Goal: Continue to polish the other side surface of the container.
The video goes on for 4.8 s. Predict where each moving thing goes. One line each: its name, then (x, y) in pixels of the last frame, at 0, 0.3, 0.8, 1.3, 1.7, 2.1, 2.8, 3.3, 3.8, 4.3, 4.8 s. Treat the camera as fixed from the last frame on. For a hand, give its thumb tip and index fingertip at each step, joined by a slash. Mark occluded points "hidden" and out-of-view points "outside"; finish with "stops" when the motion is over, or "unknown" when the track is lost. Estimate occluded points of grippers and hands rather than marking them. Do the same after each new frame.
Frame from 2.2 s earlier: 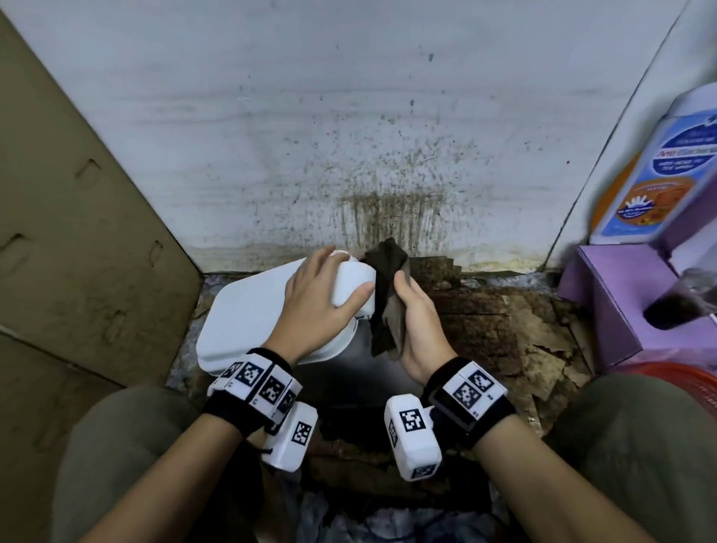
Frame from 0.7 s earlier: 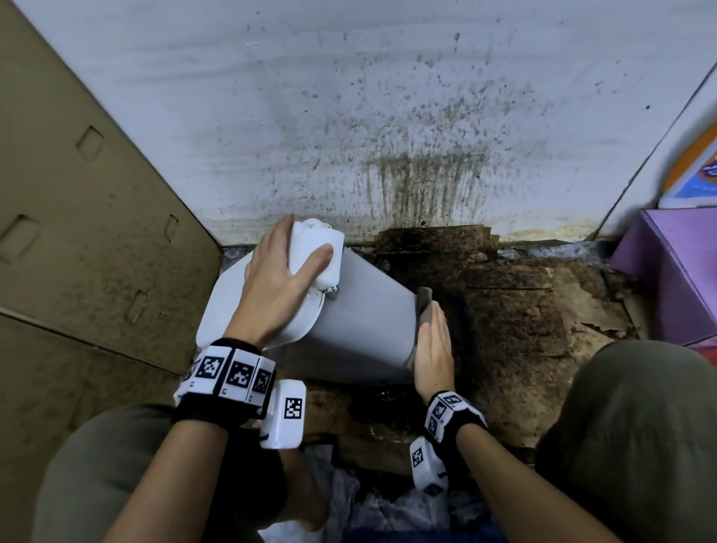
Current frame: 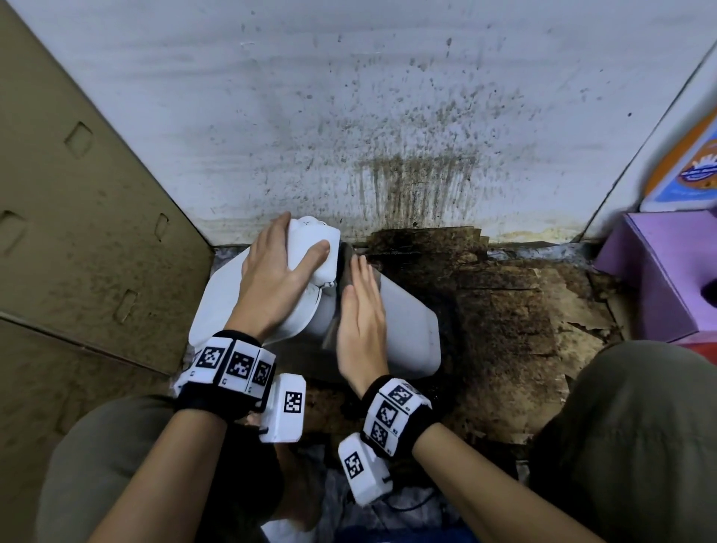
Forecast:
dark folded sandpaper sheet: (343, 282) (359, 295) (419, 320) (345, 292) (346, 292) (420, 323) (341, 282) (377, 291) (418, 314) (348, 282) (396, 310)
right hand: (353, 288)/(356, 258) (372, 300)/(371, 270) (427, 326)/(432, 307) (356, 303)/(368, 272) (341, 315)/(353, 276) (421, 334)/(429, 311) (350, 279)/(352, 249) (386, 292)/(385, 269) (425, 315)/(430, 299) (358, 286)/(362, 254) (404, 318)/(406, 291)

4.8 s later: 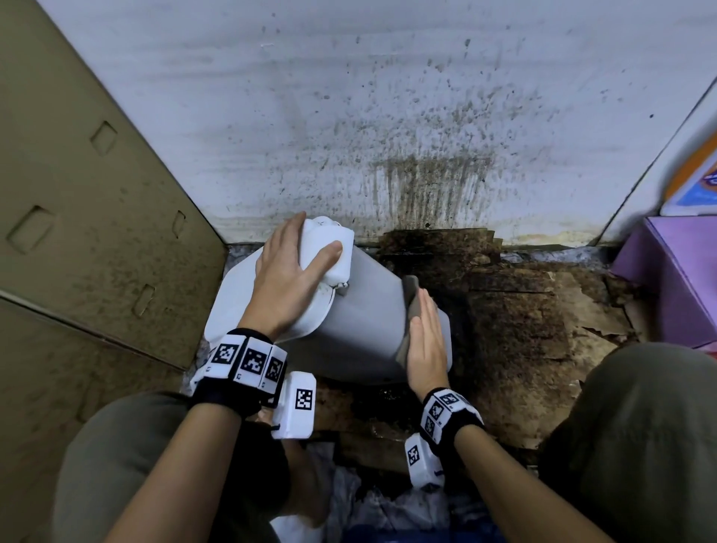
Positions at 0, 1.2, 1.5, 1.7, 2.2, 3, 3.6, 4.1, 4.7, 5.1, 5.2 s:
dark folded sandpaper sheet: (409, 310) (396, 301) (433, 321) (426, 315) (356, 281) (420, 310) (427, 314) (355, 278) (428, 313) (363, 286) (359, 281)
right hand: (417, 317)/(419, 291) (406, 306)/(407, 279) (438, 326)/(445, 306) (433, 319)/(439, 298) (364, 286)/(367, 251) (427, 315)/(434, 297) (432, 321)/(442, 302) (361, 286)/(367, 251) (432, 320)/(441, 302) (374, 296)/(379, 264) (368, 292)/(372, 259)

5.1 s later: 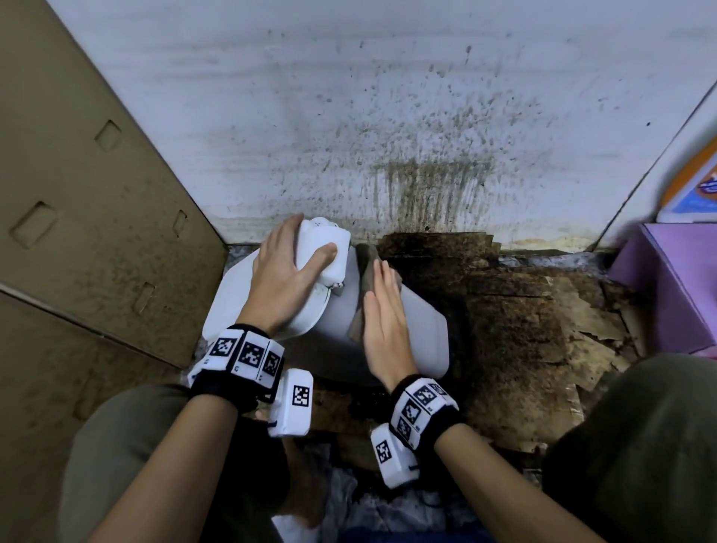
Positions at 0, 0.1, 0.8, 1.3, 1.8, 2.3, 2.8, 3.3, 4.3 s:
dark folded sandpaper sheet: (363, 287) (359, 281) (425, 316) (352, 278) (412, 307) (407, 305) (354, 282) (425, 317) (361, 282)
right hand: (374, 296)/(379, 265) (368, 292)/(373, 260) (430, 323)/(438, 303) (356, 286)/(362, 252) (418, 316)/(422, 291) (412, 310)/(421, 290) (359, 289)/(364, 255) (429, 323)/(437, 301) (366, 291)/(372, 259)

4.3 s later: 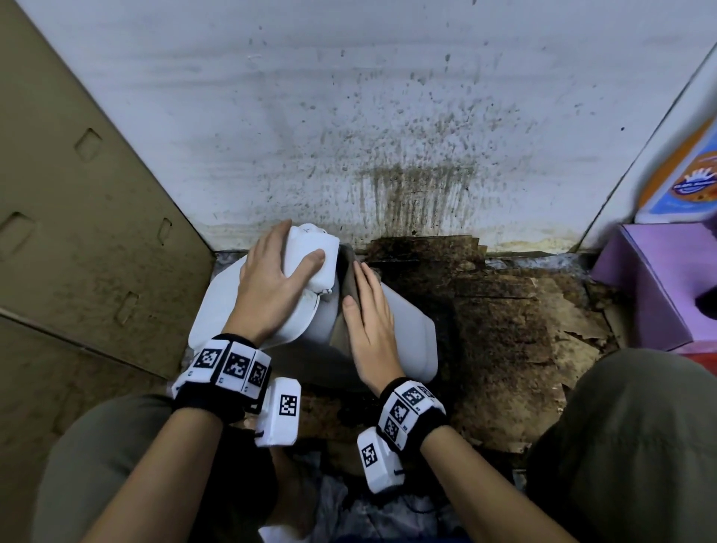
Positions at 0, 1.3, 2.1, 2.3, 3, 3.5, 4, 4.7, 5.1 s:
grey plastic container with white lid: (315, 310) (315, 317) (370, 323) (384, 326) (406, 329) (394, 340) (389, 340) (405, 330) (397, 332)
dark folded sandpaper sheet: (345, 288) (378, 260) (469, 283) (493, 292) (519, 357) (513, 356) (489, 318) (502, 338) (477, 367)
left hand: (315, 250)/(292, 220) (332, 248)/(310, 219) (312, 278)/(303, 252) (301, 296)/(274, 294) (326, 276)/(319, 280) (308, 281)/(300, 296) (365, 335)/(360, 337) (369, 311)/(358, 317) (359, 296)/(352, 304)
right hand: (350, 297)/(355, 265) (393, 263)/(376, 243) (475, 273)/(479, 250) (502, 280)/(507, 262) (544, 331)/(541, 317) (538, 340)/(521, 324) (490, 295)/(467, 305) (515, 324)/(489, 331) (496, 350)/(470, 352)

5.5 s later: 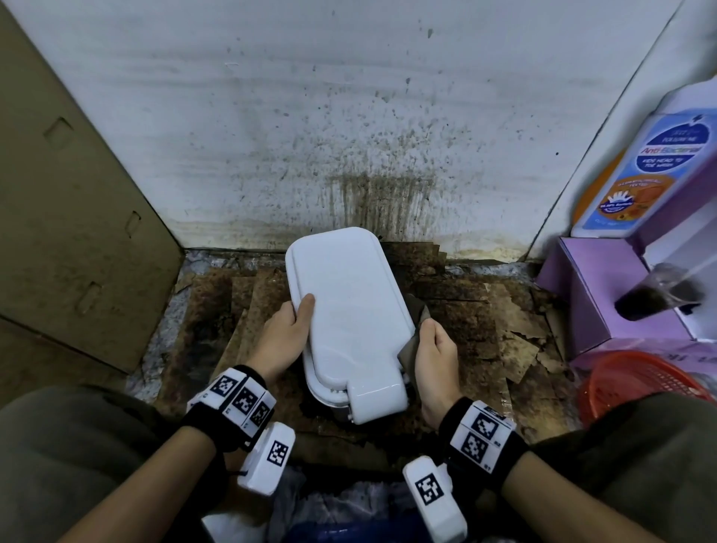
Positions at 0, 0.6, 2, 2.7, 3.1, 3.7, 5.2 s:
grey plastic container with white lid: (350, 321) (353, 321) (310, 322) (300, 317) (297, 313) stops
dark folded sandpaper sheet: (413, 336) (414, 334) (387, 339) (311, 328) (332, 342) (341, 346) (300, 332)
left hand: (313, 292)/(309, 321) (330, 306)/(320, 303) (323, 316)/(307, 272) (287, 311)/(276, 274) (276, 310)/(267, 273) stops
right hand: (426, 319)/(405, 333) (428, 322)/(408, 320) (404, 321)/(388, 312) (314, 339)/(319, 312) (334, 354)/(343, 329) (343, 354)/(355, 336) (301, 345)/(309, 310)

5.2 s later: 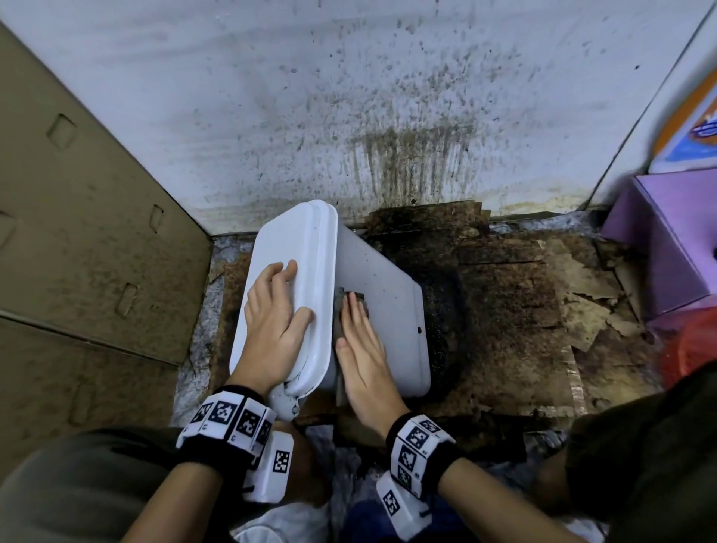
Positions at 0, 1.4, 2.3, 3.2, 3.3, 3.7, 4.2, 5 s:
dark folded sandpaper sheet: (341, 325) (351, 280) (402, 299) (394, 291) (402, 299) (393, 296) (346, 299) (397, 343)
right hand: (343, 339)/(348, 300) (356, 276)/(363, 251) (397, 286)/(409, 276) (390, 279)/(401, 266) (399, 286)/(409, 275) (393, 291)/(403, 278) (348, 312)/(357, 279) (398, 337)/(410, 321)

